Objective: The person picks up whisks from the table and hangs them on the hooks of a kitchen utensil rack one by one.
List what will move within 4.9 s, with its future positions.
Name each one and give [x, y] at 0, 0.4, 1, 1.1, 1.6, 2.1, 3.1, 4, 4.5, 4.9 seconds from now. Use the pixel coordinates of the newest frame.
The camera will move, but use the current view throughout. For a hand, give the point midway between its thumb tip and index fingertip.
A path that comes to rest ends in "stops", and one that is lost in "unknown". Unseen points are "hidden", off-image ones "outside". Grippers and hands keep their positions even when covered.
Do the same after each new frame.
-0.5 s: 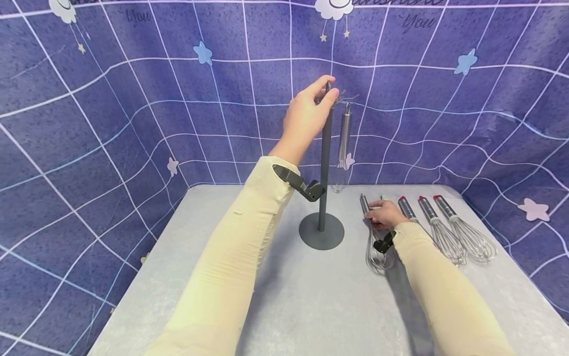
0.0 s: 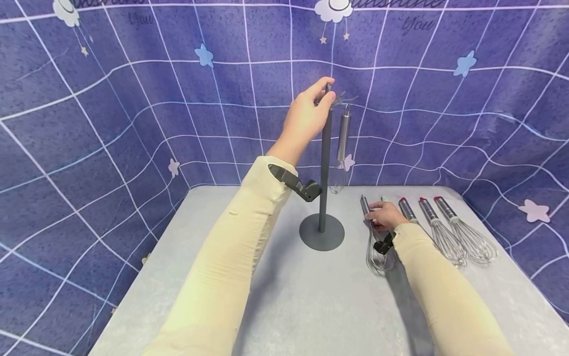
right hand: [362, 211] [362, 212] [362, 212] [362, 212] [362, 212] [362, 211] [364, 207] [365, 202] stops

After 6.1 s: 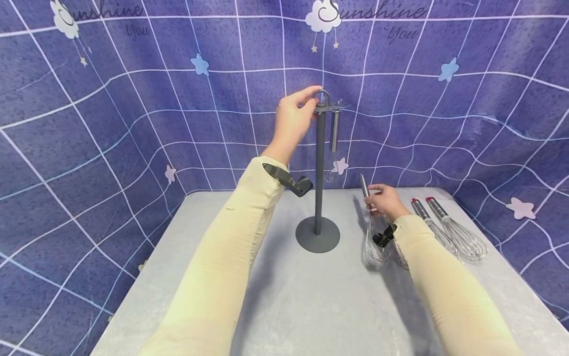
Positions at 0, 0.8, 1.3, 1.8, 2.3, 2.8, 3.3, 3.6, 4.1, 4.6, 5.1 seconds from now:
large steel whisk with plain silver handle: [370, 219] [367, 210] [367, 207] [365, 203] [364, 200] [362, 196] [362, 195] [361, 193] [360, 192] [360, 189] [359, 187]
right hand: [360, 194] [357, 187] [357, 183] [356, 179] [354, 175] [353, 172] [353, 172] [352, 171] [351, 169] [352, 165] [351, 163]

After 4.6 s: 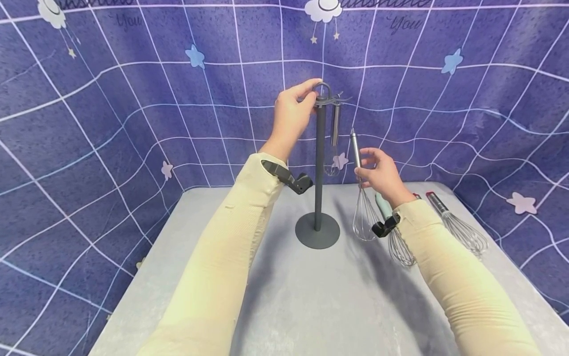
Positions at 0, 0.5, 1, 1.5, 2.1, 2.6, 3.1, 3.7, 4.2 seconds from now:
large steel whisk with plain silver handle: [361, 185] [360, 183] [359, 181] [359, 180] [359, 176] [360, 174] [360, 171] [359, 168] [359, 164]
right hand: [352, 161] [351, 159] [350, 157] [351, 156] [350, 152] [351, 150] [351, 146] [351, 144] [351, 141]

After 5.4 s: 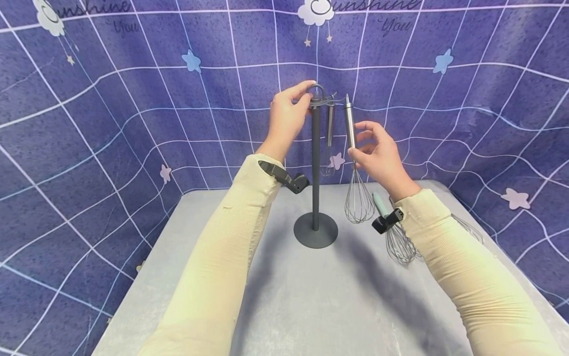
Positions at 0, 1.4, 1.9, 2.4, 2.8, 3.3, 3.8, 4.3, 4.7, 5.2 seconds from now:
large steel whisk with plain silver handle: [354, 160] [351, 160] [349, 162] [346, 163] [344, 163] [341, 161] [340, 161] [338, 160] stops
right hand: [346, 138] [344, 141] [341, 142] [339, 143] [337, 144] [334, 145] stops

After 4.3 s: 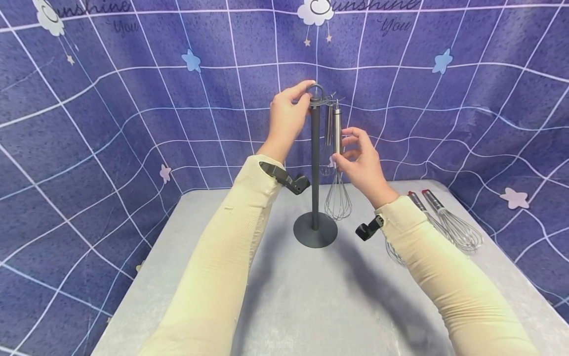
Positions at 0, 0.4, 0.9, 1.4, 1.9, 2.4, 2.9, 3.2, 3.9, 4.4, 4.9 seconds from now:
right hand: [332, 144] [331, 143] [330, 143] [330, 142] [330, 143] [330, 143] [329, 146] [331, 145] [338, 146] [347, 153] [351, 156]

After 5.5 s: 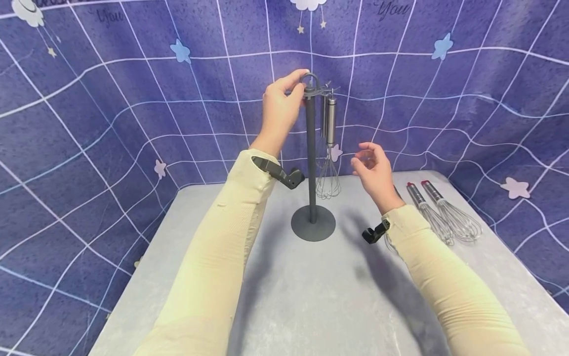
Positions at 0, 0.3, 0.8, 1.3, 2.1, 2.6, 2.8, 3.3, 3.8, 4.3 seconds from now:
right hand: [351, 153] [353, 155] [354, 158] [354, 159] [356, 160] [361, 160] [364, 160] [371, 164] [376, 171] [379, 174]

